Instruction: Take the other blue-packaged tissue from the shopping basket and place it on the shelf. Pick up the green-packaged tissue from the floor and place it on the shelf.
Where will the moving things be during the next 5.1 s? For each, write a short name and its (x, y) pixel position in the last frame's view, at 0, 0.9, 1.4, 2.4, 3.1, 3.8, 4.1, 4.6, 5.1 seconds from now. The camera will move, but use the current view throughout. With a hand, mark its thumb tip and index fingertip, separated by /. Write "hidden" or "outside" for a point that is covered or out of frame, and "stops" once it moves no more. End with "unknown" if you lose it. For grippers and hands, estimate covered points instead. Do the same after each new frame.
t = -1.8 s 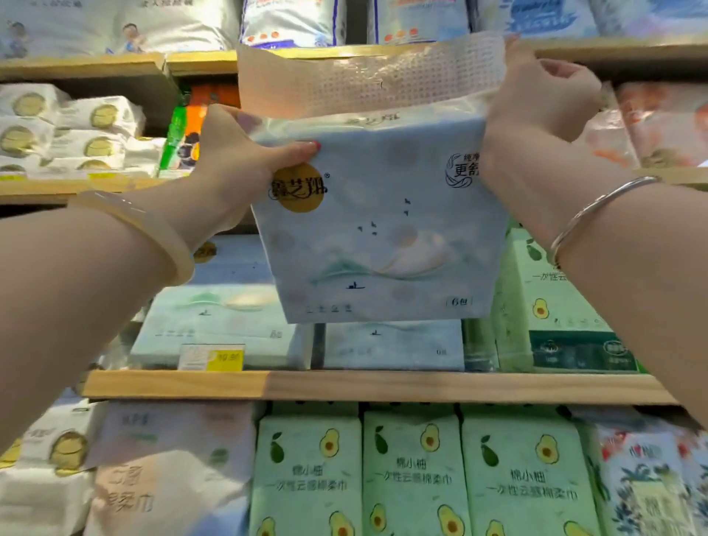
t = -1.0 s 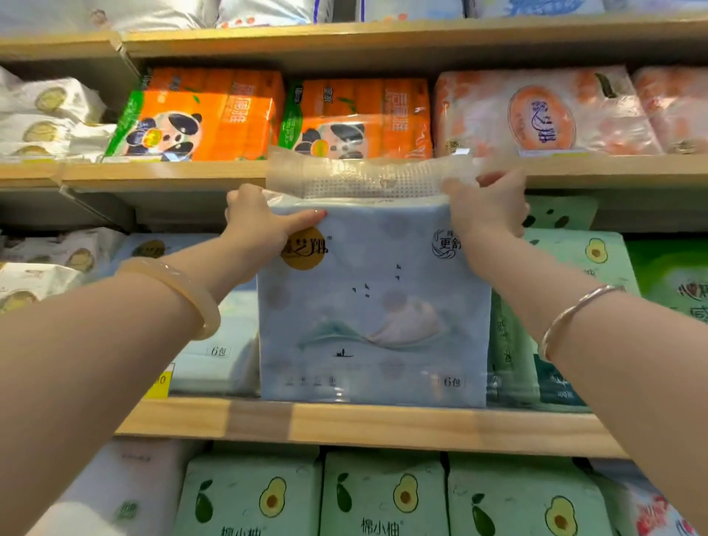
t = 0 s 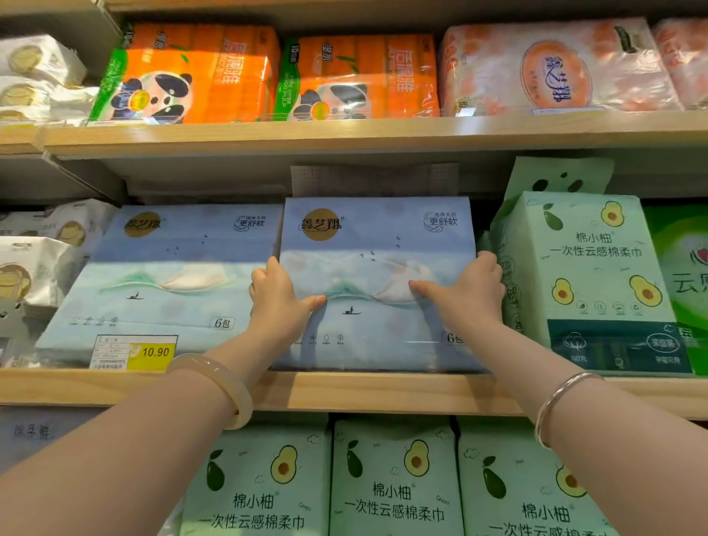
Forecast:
left hand: (323, 295)/(285, 269) (353, 332)/(303, 288) outside unknown
right hand: (412, 280)/(471, 259) (383, 306)/(451, 277) outside unknown

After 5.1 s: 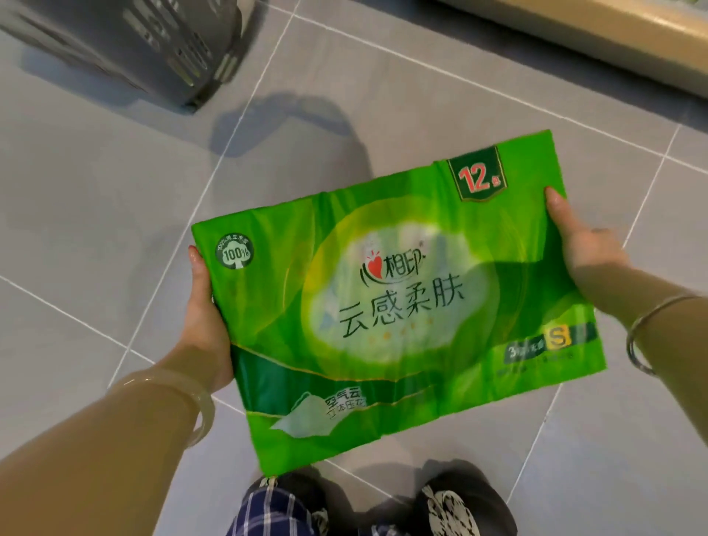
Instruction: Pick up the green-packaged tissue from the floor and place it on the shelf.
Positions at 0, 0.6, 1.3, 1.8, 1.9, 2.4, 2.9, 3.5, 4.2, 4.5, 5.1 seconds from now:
green tissue pack: (398, 298) (384, 308) hidden hidden hidden hidden hidden hidden hidden hidden hidden
left hand: (198, 247)/(272, 258) (225, 254)/(261, 272) unknown
right hand: (535, 183)/(545, 221) (555, 222)/(506, 249) unknown

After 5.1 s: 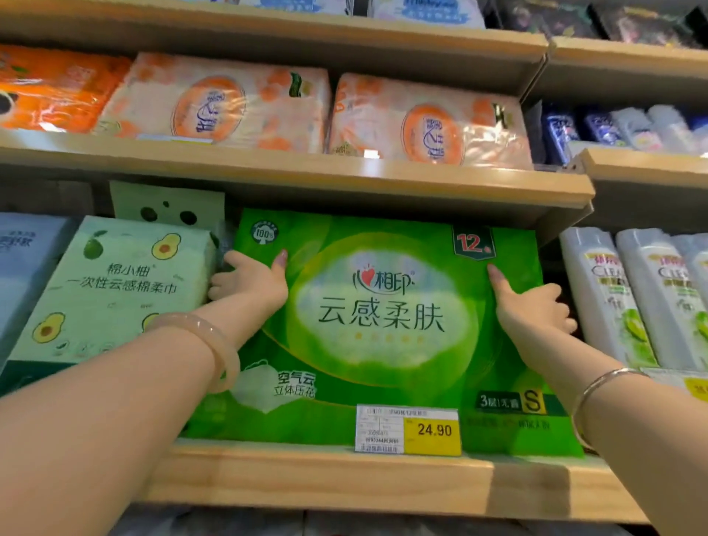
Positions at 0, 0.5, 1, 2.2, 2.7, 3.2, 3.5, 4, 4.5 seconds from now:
left hand: (280, 249)/(224, 256) (291, 296)/(216, 273) (293, 323)/(217, 285) unknown
right hand: (496, 261)/(545, 293) (464, 291)/(546, 296) (468, 332)/(549, 295) unknown

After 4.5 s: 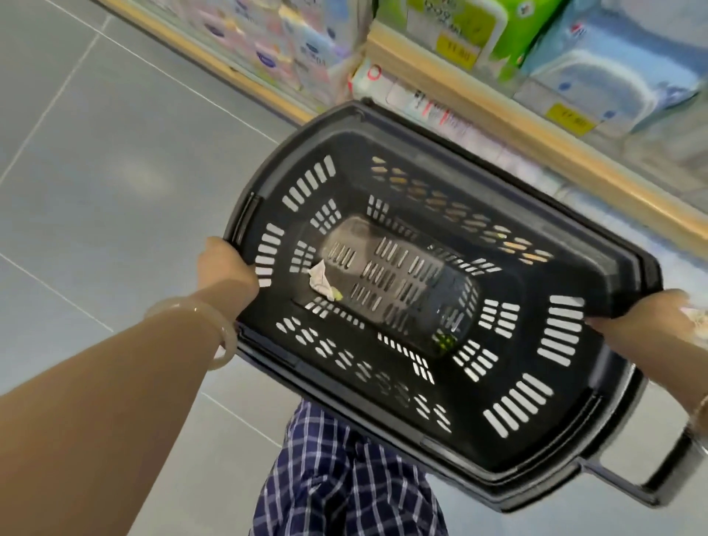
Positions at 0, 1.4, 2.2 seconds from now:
black shopping basket: (420, 309) outside outside
left hand: (248, 264)/(222, 253) outside outside
right hand: (597, 325)/(678, 307) outside/(197, 3) outside

